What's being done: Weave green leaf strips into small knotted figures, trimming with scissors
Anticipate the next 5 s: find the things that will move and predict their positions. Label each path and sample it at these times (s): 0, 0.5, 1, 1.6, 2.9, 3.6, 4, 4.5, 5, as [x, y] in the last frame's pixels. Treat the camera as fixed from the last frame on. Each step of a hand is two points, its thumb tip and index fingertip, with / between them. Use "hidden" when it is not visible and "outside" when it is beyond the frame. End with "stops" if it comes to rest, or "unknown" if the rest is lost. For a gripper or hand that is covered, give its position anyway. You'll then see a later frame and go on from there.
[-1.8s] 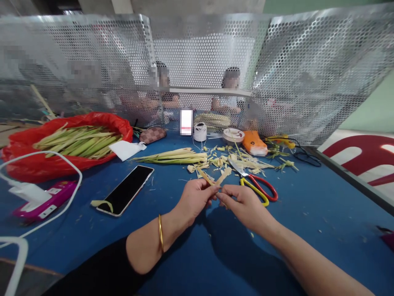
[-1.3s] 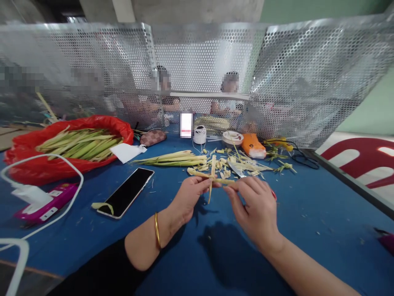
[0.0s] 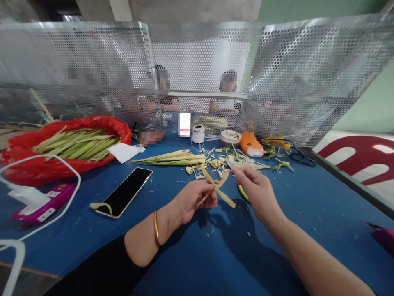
cross-shaped woven leaf figure: [217, 188] [220, 198] [210, 181] [210, 185] [216, 189] [213, 188] [213, 184] [214, 195] [216, 199]
left hand: [216, 187]/[220, 185] [228, 196]/[225, 203] [211, 177]/[213, 183] [212, 182]/[215, 182] [214, 186]/[215, 186] [213, 187]/[213, 184] [209, 177]/[214, 181] [221, 197]/[216, 195] [222, 204]/[223, 205]
right hand: [234, 170]/[234, 179] [221, 185]/[225, 189] [218, 182]/[215, 184] [223, 190]/[222, 199] [219, 190]/[220, 198] [218, 191]/[215, 197] [222, 182]/[219, 185] [220, 192]/[217, 198] [221, 189]/[217, 194]

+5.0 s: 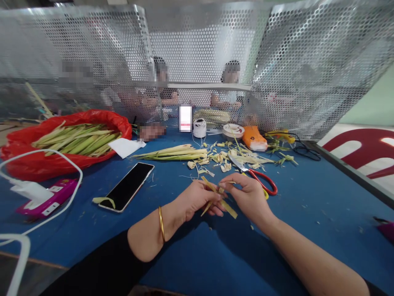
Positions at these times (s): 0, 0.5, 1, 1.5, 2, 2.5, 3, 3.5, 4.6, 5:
cross-shaped woven leaf figure: [219, 193] [216, 187] [218, 188] [217, 185] [214, 182] [211, 179] [215, 190] [212, 187] stops
pale husk piece: hidden hidden hidden hidden hidden hidden hidden [251, 132] [234, 147] [234, 147]
left hand: [224, 198]/[225, 198] [222, 183]/[224, 187] [221, 187]/[226, 190] [217, 181]/[222, 185] [214, 176]/[219, 178] [213, 173]/[216, 177] [225, 211]/[218, 180] [227, 196]/[215, 173] [213, 176]/[218, 174] [210, 175]/[216, 173]
right hand: [223, 184]/[219, 188] [227, 169]/[222, 179] [221, 178]/[219, 183] [223, 174]/[218, 181] [221, 182]/[221, 192] [223, 178]/[216, 182] [243, 155]/[241, 158] [259, 138]/[258, 139] [192, 151]/[192, 154] [187, 149]/[188, 145]

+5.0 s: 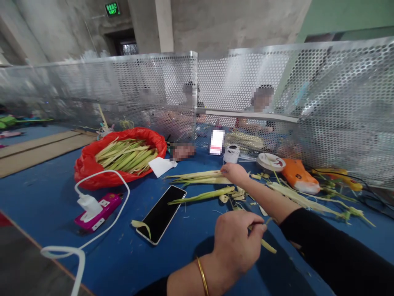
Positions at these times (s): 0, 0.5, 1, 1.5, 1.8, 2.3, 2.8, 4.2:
wide pale green husk leaf: hidden hidden hidden [197, 175] [200, 171] [226, 165] [210, 190] [275, 204]
left hand: [264, 226]/[270, 224] [262, 225]/[268, 222] [240, 197]/[243, 198] [249, 211]/[256, 211] [248, 210]/[256, 210] [225, 182]/[226, 184] [214, 189]/[216, 192] [281, 214]/[277, 224]
right hand: [220, 175]/[220, 170] [229, 171]/[228, 172] [245, 173]/[243, 171] [215, 170]/[214, 167] [214, 172]/[213, 167] [234, 170]/[236, 173] [204, 171]/[203, 167] [289, 234]/[285, 242]

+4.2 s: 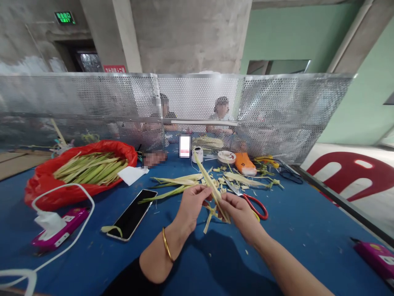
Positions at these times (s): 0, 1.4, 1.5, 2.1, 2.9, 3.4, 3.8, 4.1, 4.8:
red and yellow scissors: [249, 201] [249, 201] [249, 201] [249, 201] [249, 201] [249, 201] [249, 201] [240, 197] [251, 193]
wide pale green husk leaf: [209, 183] [207, 190] [208, 189] [211, 192] [211, 187] [215, 182] [226, 196] [213, 183] [207, 164]
left hand: [213, 188]/[213, 196] [219, 195]/[218, 196] [220, 194]/[219, 195] [198, 180]/[199, 181] [217, 188]/[214, 190] [192, 174]/[169, 162] [216, 195]/[214, 206] [204, 185]/[203, 194] [201, 167]/[202, 174]
right hand: [216, 199]/[219, 207] [220, 201]/[224, 207] [227, 195]/[226, 200] [226, 198]/[229, 208] [226, 197]/[232, 209] [233, 191]/[237, 203] [241, 187]/[241, 190] [253, 212]/[246, 201] [244, 195]/[242, 192]

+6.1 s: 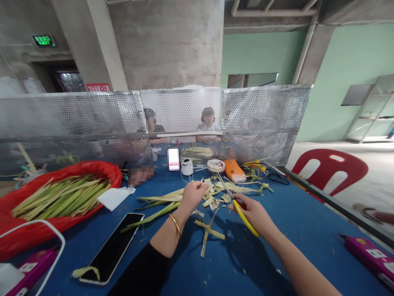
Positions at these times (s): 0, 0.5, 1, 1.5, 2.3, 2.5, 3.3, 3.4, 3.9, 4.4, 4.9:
red and yellow scissors: [238, 207] [239, 213] [240, 208] [236, 209] [240, 209] [239, 211] [262, 222] stops
wide pale green husk leaf: [206, 186] [201, 192] [208, 183] [196, 173] [199, 179] [206, 177] [212, 223] [212, 223] [223, 217] [224, 213] [221, 203]
left hand: [207, 185]/[206, 193] [206, 180]/[206, 183] [190, 178]/[190, 179] [184, 179]/[184, 178] [192, 181]/[192, 181] [193, 174]/[192, 173] [212, 211]/[212, 212] [211, 210]/[211, 211] [232, 228]/[225, 223] [214, 216]/[217, 220] [217, 217]/[221, 220]
right hand: [229, 205]/[231, 200] [243, 216]/[241, 212] [240, 212]/[236, 202] [225, 215]/[226, 199] [235, 210]/[235, 204] [244, 217]/[238, 211] [228, 205]/[231, 214] [229, 205]/[229, 209] [222, 215]/[228, 221] [221, 219]/[223, 214] [222, 216]/[227, 215]

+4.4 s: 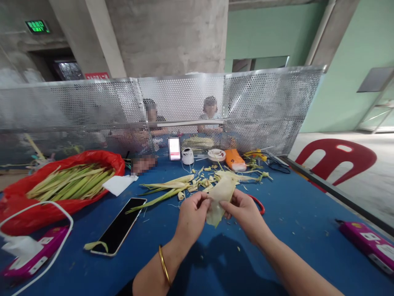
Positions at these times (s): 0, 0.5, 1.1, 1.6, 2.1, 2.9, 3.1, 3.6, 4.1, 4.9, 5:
wide pale green husk leaf: [220, 197] [218, 188] [220, 203] [216, 197] [215, 200] [211, 200] [209, 202] [208, 198] [195, 191] [204, 190] [204, 190]
left hand: [211, 200]/[214, 204] [213, 201]/[218, 204] [211, 202]/[211, 211] [216, 199]/[215, 201] [207, 199]/[209, 195] [207, 193]/[208, 197] [208, 192]/[207, 196] [216, 197]/[213, 200] [208, 193]/[207, 197] [215, 202]/[215, 201] [214, 201]/[214, 200]
right hand: [217, 202]/[219, 198] [217, 199]/[223, 200] [223, 209]/[221, 204] [220, 200]/[219, 203] [227, 203]/[221, 203] [223, 197]/[222, 198] [212, 209]/[218, 217] [214, 204]/[220, 211] [221, 200]/[220, 206] [216, 216]/[210, 208] [217, 214]/[212, 205]

